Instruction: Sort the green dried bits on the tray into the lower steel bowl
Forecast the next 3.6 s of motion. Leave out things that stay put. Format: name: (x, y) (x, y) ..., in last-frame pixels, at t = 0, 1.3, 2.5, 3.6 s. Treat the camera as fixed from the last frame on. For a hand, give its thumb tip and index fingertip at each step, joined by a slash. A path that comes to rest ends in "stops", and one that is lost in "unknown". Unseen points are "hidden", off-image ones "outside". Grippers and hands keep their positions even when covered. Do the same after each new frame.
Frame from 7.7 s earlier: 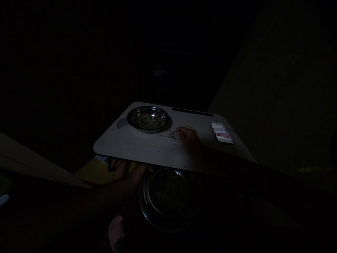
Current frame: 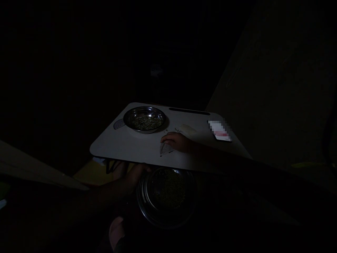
small clear plastic scraper: (166, 148) (180, 152) (176, 138) (176, 136)
loose green dried bits: (161, 153) (173, 133) (169, 136) (169, 135)
right hand: (165, 142)/(160, 143) (182, 145)/(179, 143) (181, 135)/(177, 133) (179, 133)/(176, 131)

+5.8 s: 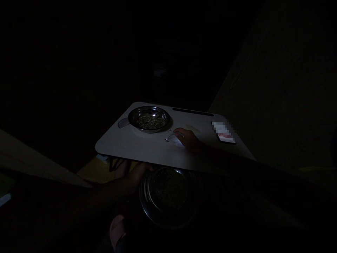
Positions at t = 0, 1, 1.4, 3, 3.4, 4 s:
small clear plastic scraper: (175, 141) (171, 161) (185, 141) (184, 136) (182, 139) (188, 138)
loose green dried bits: (167, 139) (180, 131) stops
left hand: (153, 170)/(157, 167) (152, 169)/(153, 169) (151, 169)/(150, 171) (152, 169)/(154, 168) (153, 169)/(154, 169) unknown
right hand: (177, 134)/(173, 132) (170, 156)/(164, 155) (190, 136)/(188, 137) (191, 133)/(187, 133) (187, 137)/(184, 135) (194, 136)/(191, 136)

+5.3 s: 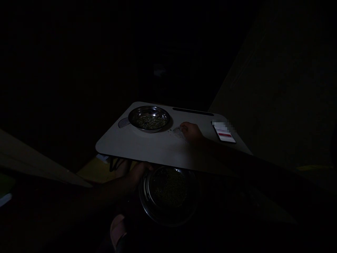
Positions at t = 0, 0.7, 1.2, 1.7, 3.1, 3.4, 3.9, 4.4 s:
small clear plastic scraper: (179, 131) (173, 132) (170, 138) (168, 144) (194, 135) (194, 131) (192, 132) (179, 127)
loose green dried bits: (176, 131) (171, 133) (167, 140) (181, 130) stops
right hand: (182, 128)/(179, 127) (175, 129)/(172, 127) (172, 133)/(167, 131) (171, 137)/(167, 135) (197, 132)/(194, 131) (197, 128)/(195, 126) (196, 129)/(193, 129) (181, 124)/(178, 124)

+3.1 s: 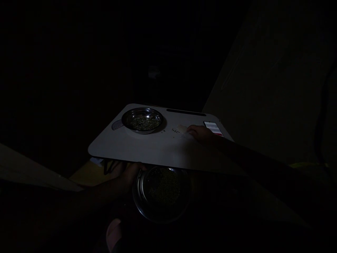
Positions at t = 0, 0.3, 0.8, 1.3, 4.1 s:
small clear plastic scraper: (187, 135) (188, 131) (185, 132) (173, 128) (184, 131)
right hand: (190, 132)/(188, 132) (191, 128)/(188, 127) (189, 130)/(187, 129) (175, 125)/(173, 125) (188, 128)/(185, 129)

